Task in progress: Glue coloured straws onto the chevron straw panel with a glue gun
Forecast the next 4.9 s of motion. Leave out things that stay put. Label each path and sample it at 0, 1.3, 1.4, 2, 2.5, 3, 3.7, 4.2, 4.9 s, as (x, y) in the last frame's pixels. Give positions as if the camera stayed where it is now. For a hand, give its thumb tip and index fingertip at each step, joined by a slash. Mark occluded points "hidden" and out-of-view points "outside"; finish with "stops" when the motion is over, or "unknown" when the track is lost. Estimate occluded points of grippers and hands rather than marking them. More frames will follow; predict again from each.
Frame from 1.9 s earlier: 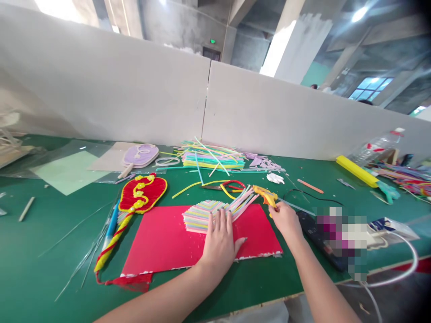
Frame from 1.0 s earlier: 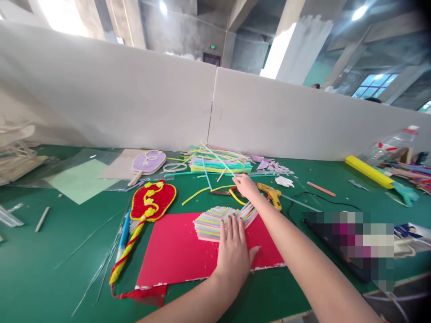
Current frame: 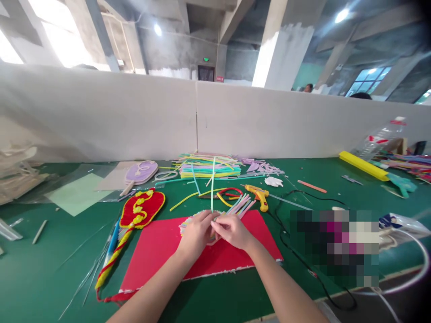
pale green straw: (213, 187) (258, 201) (249, 204) (250, 204) (247, 201) (246, 201) (244, 197) (241, 227) (244, 218)
left hand: (211, 223)/(221, 215) (215, 216)/(216, 214) (209, 211)/(210, 209) (210, 213)/(211, 215) (213, 216)/(215, 216) (212, 217)/(214, 216) (211, 216)/(214, 204) (207, 252)/(208, 231) (189, 227)/(190, 208)
right hand: (212, 221)/(217, 234) (225, 203)/(221, 210) (224, 205)/(221, 207) (220, 210)/(219, 211) (221, 209)/(220, 210) (224, 207)/(223, 207) (243, 192)/(238, 196) (246, 226)/(244, 230) (256, 215)/(255, 219)

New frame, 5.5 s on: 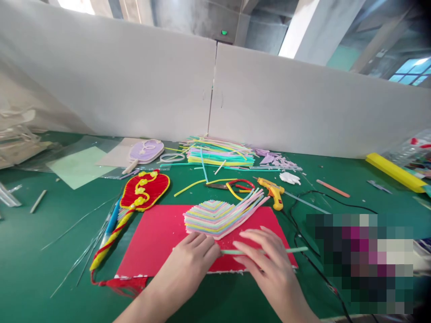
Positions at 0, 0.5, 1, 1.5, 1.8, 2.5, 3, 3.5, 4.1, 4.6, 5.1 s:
pale green straw: (253, 252) (245, 252) (248, 254) (247, 253) (247, 252) (245, 248) (242, 244) (235, 233) (233, 235) (233, 232) (232, 232)
left hand: (215, 253)/(215, 261) (218, 284)/(216, 242) (216, 287)/(208, 243) (217, 285)/(204, 245) (218, 282)/(206, 243) (216, 280)/(207, 239) (217, 281)/(207, 239) (217, 279)/(208, 239) (214, 278)/(211, 241) (214, 276)/(213, 242) (211, 273)/(213, 242)
right hand: (245, 254)/(238, 247) (239, 249)/(233, 247) (244, 251)/(238, 249) (242, 249)/(236, 247) (242, 249)/(237, 247) (227, 242)/(222, 242) (227, 242)/(218, 240) (225, 239)/(220, 244) (241, 232)/(236, 235) (264, 216)/(260, 214) (273, 193)/(277, 198)

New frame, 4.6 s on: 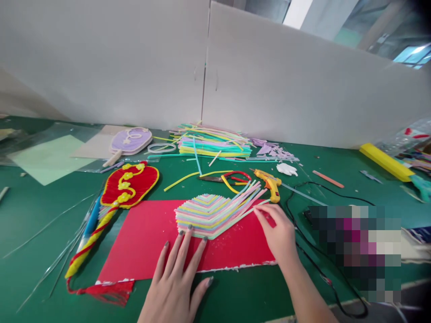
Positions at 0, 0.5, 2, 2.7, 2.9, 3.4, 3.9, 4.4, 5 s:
yellow hot glue gun: (270, 182) (270, 181) (255, 214) (250, 213) stops
left hand: (207, 275)/(206, 241) (204, 272)/(206, 240) (179, 203)/(181, 201) (188, 207)/(188, 199) (191, 220)/(191, 217) (189, 221)/(188, 219) (184, 232)/(187, 221) (181, 234)/(188, 222) (181, 235)/(192, 218)
right hand: (260, 211)/(257, 208) (269, 185)/(273, 190) (259, 234)/(259, 220) stops

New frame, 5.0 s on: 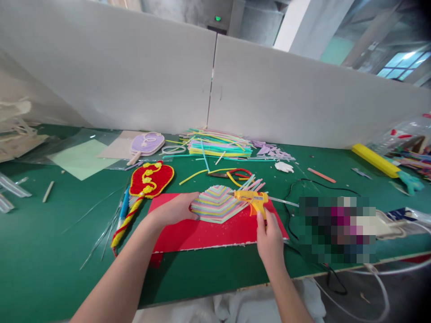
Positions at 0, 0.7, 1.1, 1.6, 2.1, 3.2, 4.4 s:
yellow hot glue gun: (254, 199) (255, 199) (255, 198) (256, 199) (255, 199) (278, 195) (277, 201)
left hand: (197, 218)/(205, 205) (199, 218)/(205, 206) (202, 217)/(206, 205) (203, 217)/(204, 207) (203, 215)/(205, 204) (205, 197)/(205, 194) (209, 200)/(210, 191)
right hand: (260, 214)/(259, 207) (261, 214)/(259, 207) (261, 214)/(259, 207) (262, 214)/(260, 208) (262, 215)/(260, 207) (278, 209)/(277, 204) (227, 236)/(223, 220)

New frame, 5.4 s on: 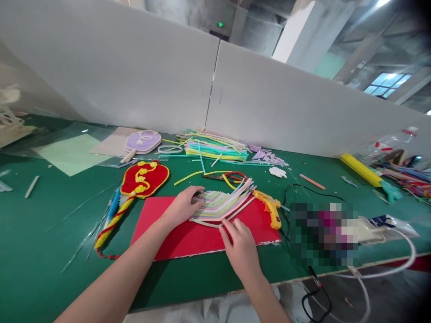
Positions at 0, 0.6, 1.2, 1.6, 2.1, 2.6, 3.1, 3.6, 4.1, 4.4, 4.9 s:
yellow hot glue gun: (271, 206) (270, 203) (291, 197) (291, 198) (288, 197) (288, 200) (283, 202) (256, 203) stops
pastel chevron straw panel: (219, 205) (220, 201) (220, 201) (220, 201) (222, 200) (223, 194) (223, 187) stops
left hand: (202, 200)/(205, 191) (194, 190)/(191, 197) (195, 184)/(191, 191) (199, 190)/(191, 194) (209, 191)/(199, 192) unknown
right hand: (223, 228)/(222, 222) (269, 208)/(273, 215) (290, 210)/(289, 208) (287, 210)/(291, 204) (284, 209)/(286, 205) (272, 206)/(287, 205) (266, 209)/(278, 210) (245, 213)/(259, 206) stops

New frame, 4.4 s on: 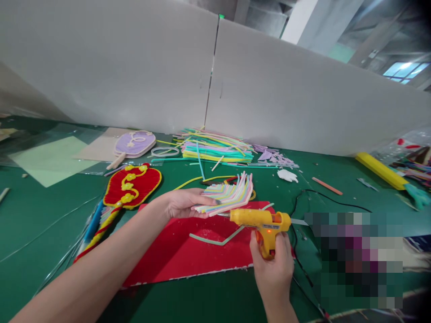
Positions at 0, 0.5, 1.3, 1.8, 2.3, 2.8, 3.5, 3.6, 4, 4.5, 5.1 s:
yellow hot glue gun: (263, 223) (265, 222) (266, 222) (269, 221) (272, 222) (268, 222) (270, 221) (272, 221) (275, 221) (273, 221) (271, 221)
right hand: (253, 236)/(266, 225) (255, 236)/(266, 226) (257, 236)/(266, 229) (259, 235)/(268, 228) stops

